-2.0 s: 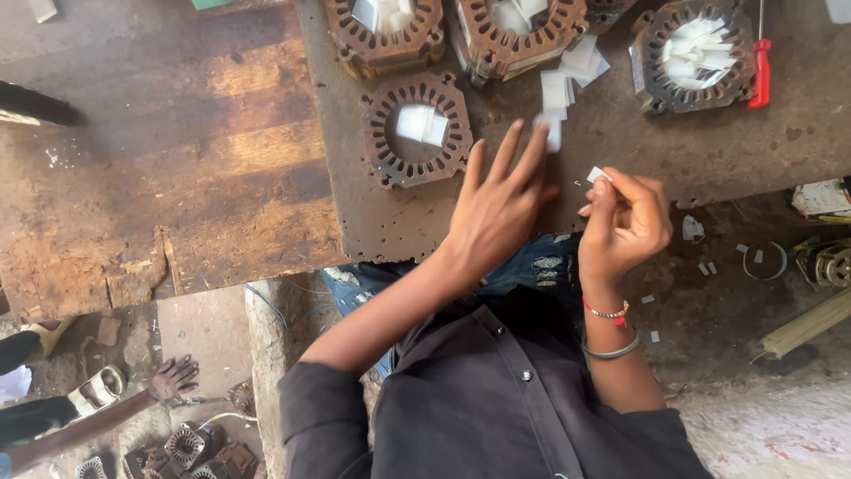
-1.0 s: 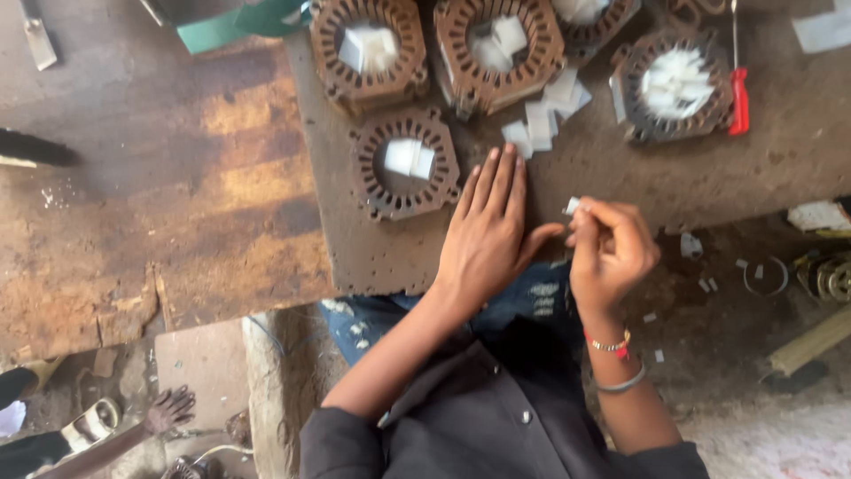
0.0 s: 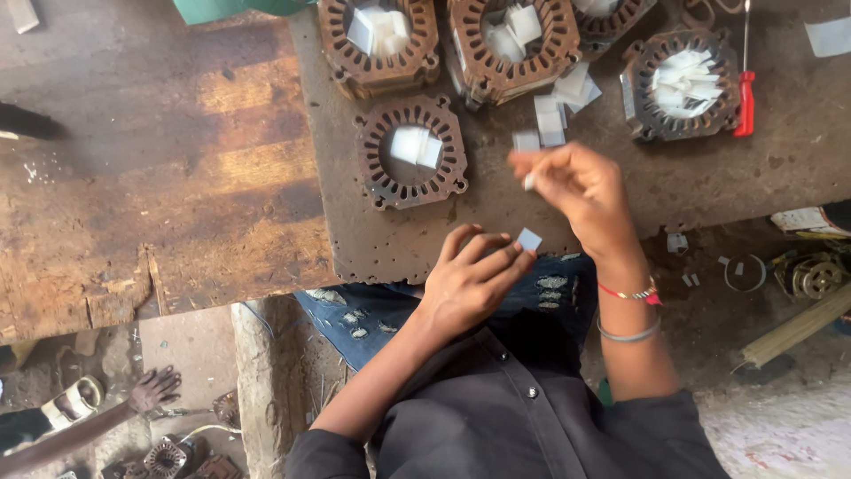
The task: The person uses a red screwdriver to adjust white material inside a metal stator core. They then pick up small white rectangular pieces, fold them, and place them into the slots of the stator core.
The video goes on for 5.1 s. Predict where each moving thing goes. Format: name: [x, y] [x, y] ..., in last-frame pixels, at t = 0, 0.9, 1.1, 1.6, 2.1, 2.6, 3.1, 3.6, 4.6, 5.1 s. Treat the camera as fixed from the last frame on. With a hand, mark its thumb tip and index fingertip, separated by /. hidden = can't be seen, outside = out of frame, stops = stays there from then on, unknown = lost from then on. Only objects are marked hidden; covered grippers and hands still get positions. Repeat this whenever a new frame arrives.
small folded white strip: [531, 181] [530, 230] [529, 234] [527, 234] [519, 256] [527, 247] [511, 210] [574, 174] [547, 245] [541, 250]
white rectangular insulation piece: [529, 239] [509, 235] [509, 243] [508, 245] [508, 260] [512, 249] [497, 220] [390, 135] stops
white rectangular insulation piece: hidden [527, 105] [527, 105] [527, 105] [527, 105] [527, 105] [527, 105] [527, 105] [529, 248] [529, 256]
left hand: [516, 269]/[530, 252] [504, 244]/[505, 222] [503, 245]/[506, 223] [500, 244]/[503, 226] [497, 265]/[503, 244] [494, 249]/[494, 234] [494, 230]/[494, 211] [432, 170]/[456, 125] [516, 259]/[518, 238] [514, 263]/[518, 245]
right hand: [537, 173]/[536, 173] [523, 235]/[530, 220] [527, 237]/[530, 223] [525, 236]/[527, 220] [528, 251]/[529, 247] [539, 243]/[523, 240] [511, 212]/[511, 206] [584, 179]/[586, 173] [537, 252]/[542, 232] [540, 249]/[539, 236]

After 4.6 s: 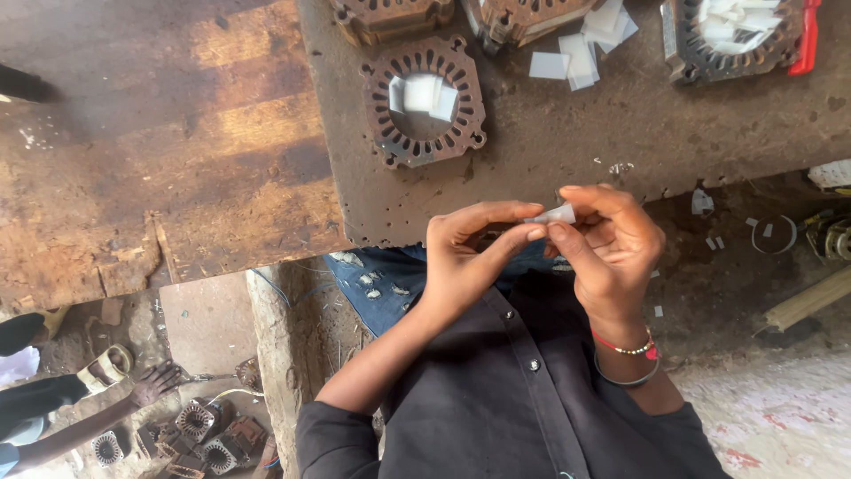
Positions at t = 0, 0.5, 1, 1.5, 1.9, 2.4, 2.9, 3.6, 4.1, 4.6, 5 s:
small folded white strip: [565, 213] [558, 218] [544, 241] [547, 235] [547, 215] [599, 146] [599, 150] [559, 211] [557, 222] [547, 229] [548, 239]
white rectangular insulation piece: [548, 65] [548, 65] [548, 65] [548, 65] [548, 65] [548, 65] [531, 87] [531, 121] stops
white rectangular insulation piece: [547, 217] [546, 225] [536, 247] [532, 239] [535, 219] [415, 78] [415, 90] stops
white rectangular insulation piece: hidden hidden hidden hidden hidden hidden hidden [543, 218] [546, 223] [539, 235] [537, 244]
left hand: [531, 228]/[534, 207] [529, 233]/[534, 213] [522, 251]/[529, 228] [514, 242]/[515, 222] [521, 235]/[523, 216] [406, 119]/[424, 94] [562, 153]/[543, 90] [528, 217]/[526, 196] [527, 233]/[534, 208] [527, 241]/[533, 219] [519, 244]/[529, 223]
right hand: [554, 221]/[560, 200] [558, 217]/[557, 203] [552, 237]/[552, 231] [565, 229]/[541, 235] [541, 227]/[537, 218] [607, 147]/[608, 138] [607, 150]/[608, 143] [558, 214]/[568, 210] [550, 230]/[556, 210] [553, 226]/[556, 217] [555, 233]/[558, 227]

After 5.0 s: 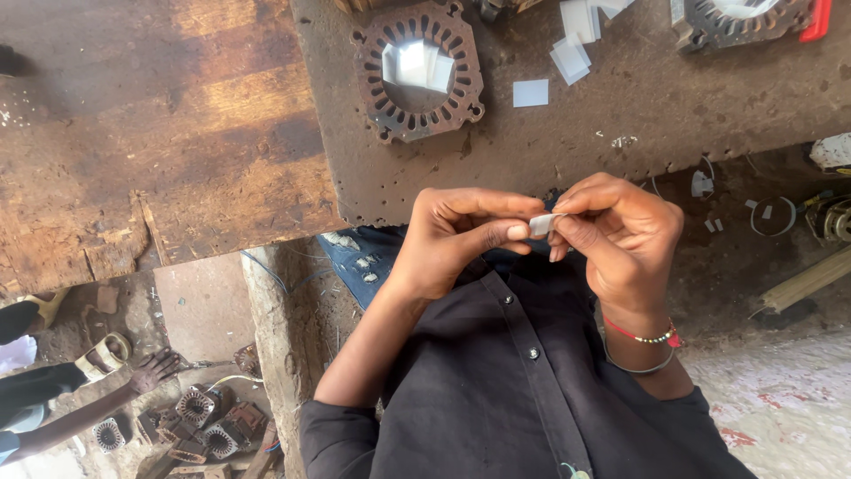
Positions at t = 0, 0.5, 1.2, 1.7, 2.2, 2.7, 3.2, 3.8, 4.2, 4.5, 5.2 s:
small folded white strip: [551, 221] [551, 217] [538, 185] [586, 124] outside [605, 114] [576, 173] [557, 199] [543, 180] [535, 180] [542, 170]
white rectangular insulation piece: [531, 93] [531, 93] [531, 93] [531, 93] [531, 93] [538, 96] [504, 211] [550, 208] [534, 188] [527, 188] [529, 180]
white rectangular insulation piece: [540, 226] [541, 218] [534, 197] [413, 48] [410, 40] [411, 59] stops
left hand: [520, 227]/[531, 204] [515, 221]/[515, 206] [510, 204]/[506, 189] [418, 100]/[421, 76] [414, 98]/[422, 64] [544, 171]/[542, 110] [489, 240]/[510, 221] [533, 211]/[541, 192] [527, 191]/[530, 175] [516, 189]/[516, 176] [516, 180]/[522, 164]
right hand: [559, 215]/[561, 208] [570, 214]/[540, 206] [553, 189]/[548, 175] [593, 127]/[597, 116] outside [613, 117]/[630, 85] [588, 167]/[593, 164] [561, 201]/[561, 190] [553, 184]/[547, 171] [542, 185]/[540, 177] [546, 180]/[544, 160]

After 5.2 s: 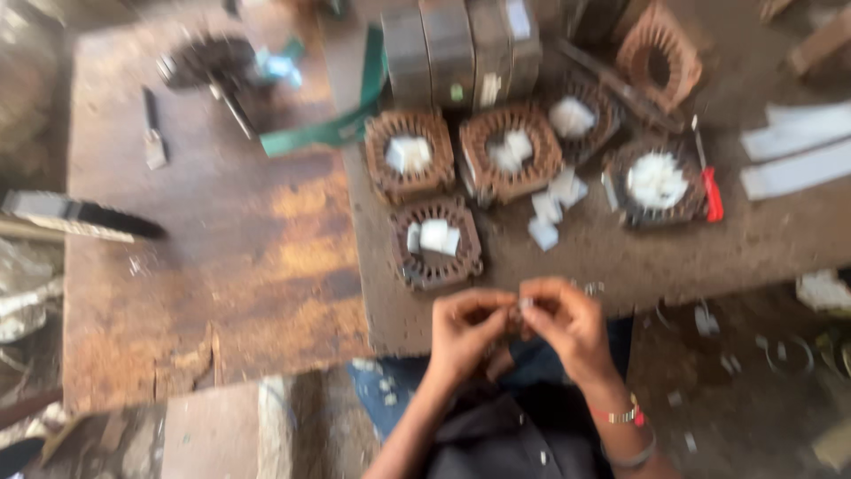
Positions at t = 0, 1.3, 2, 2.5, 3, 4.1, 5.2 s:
small folded white strip: [525, 303] [522, 312] [568, 268] [574, 267] [575, 272] [528, 302] [538, 311]
white rectangular insulation piece: [516, 310] [515, 314] [452, 242] [431, 232] stops
white rectangular insulation piece: [544, 233] [544, 233] [544, 233] [544, 233] [520, 298] [521, 301] [526, 313]
left hand: [507, 311]/[510, 300] [506, 319]/[503, 309] [439, 259]/[451, 250] [521, 279]/[530, 248] [523, 346]/[531, 316] [514, 313]/[516, 297] [513, 321]/[520, 302]
right hand: [529, 311]/[526, 296] [530, 312]/[523, 307] [578, 271]/[575, 265] [579, 267]/[580, 261] [581, 273]/[584, 265] [534, 306]/[532, 295] [542, 310]/[542, 308]

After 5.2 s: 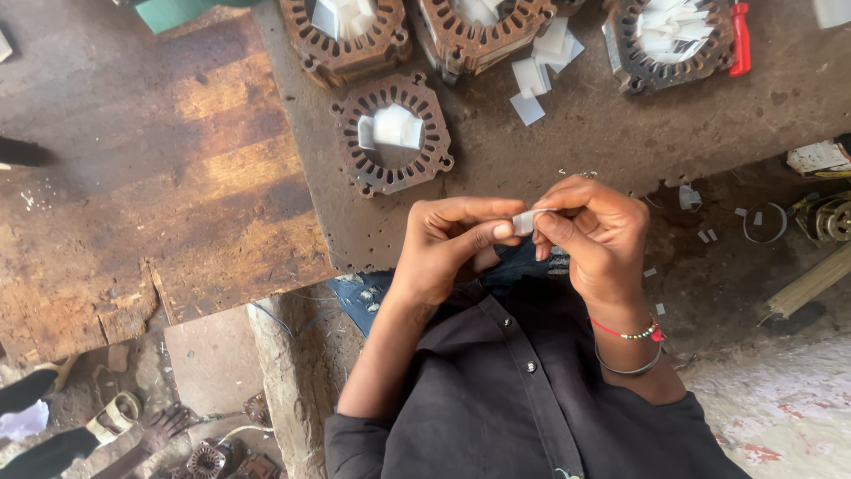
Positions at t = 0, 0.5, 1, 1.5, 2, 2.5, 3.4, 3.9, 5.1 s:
small folded white strip: [537, 214] [536, 223] [544, 216] [544, 149] [552, 154] [552, 153] [555, 165] [553, 204] [544, 213]
white rectangular insulation piece: [524, 224] [524, 226] [532, 218] [384, 119] [390, 132] stops
white rectangular insulation piece: [528, 108] [528, 108] [528, 108] [528, 108] [528, 108] [526, 103] [486, 236] [540, 215] [535, 218]
left hand: [506, 227]/[514, 203] [508, 224]/[503, 209] [518, 234]/[519, 220] [370, 143]/[383, 123] [522, 162]/[510, 111] [535, 172]/[519, 113] [486, 271]/[500, 244] [517, 219]/[517, 206] [527, 227]/[530, 205]
right hand: [542, 213]/[542, 210] [555, 211]/[528, 212] [537, 227]/[534, 213] [554, 148]/[554, 142] [563, 153]/[562, 147] [563, 152]/[563, 146] [565, 167]/[568, 158] [567, 204]/[565, 197] [551, 215]/[550, 203]

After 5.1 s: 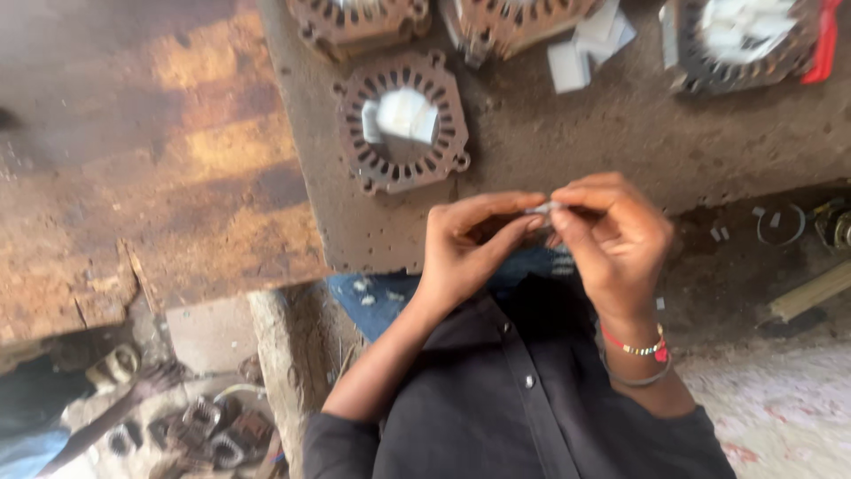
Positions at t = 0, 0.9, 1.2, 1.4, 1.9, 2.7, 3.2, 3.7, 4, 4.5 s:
small folded white strip: [552, 206] [539, 202] [541, 205] [546, 205] [541, 227] [565, 174] [578, 144] [567, 143] [568, 146] [581, 153]
white rectangular insulation piece: [541, 210] [532, 211] [535, 214] [539, 215] [537, 232] [521, 228] [355, 103] [369, 99] stops
left hand: [532, 220]/[537, 196] [523, 214]/[525, 192] [525, 219]/[528, 196] [523, 219]/[529, 196] [522, 239]/[529, 218] [511, 230]/[517, 215] [346, 115]/[352, 111] [366, 127]/[362, 108] [366, 134]/[364, 114] [374, 126]/[370, 106]
right hand: [559, 208]/[559, 196] [551, 200]/[548, 195] [550, 204]/[552, 199] [554, 209]/[557, 199] [553, 221]/[557, 216] [530, 213]/[532, 213] [586, 144]/[589, 140] [578, 145]/[581, 142] [579, 149]/[583, 142] [591, 156]/[599, 149]

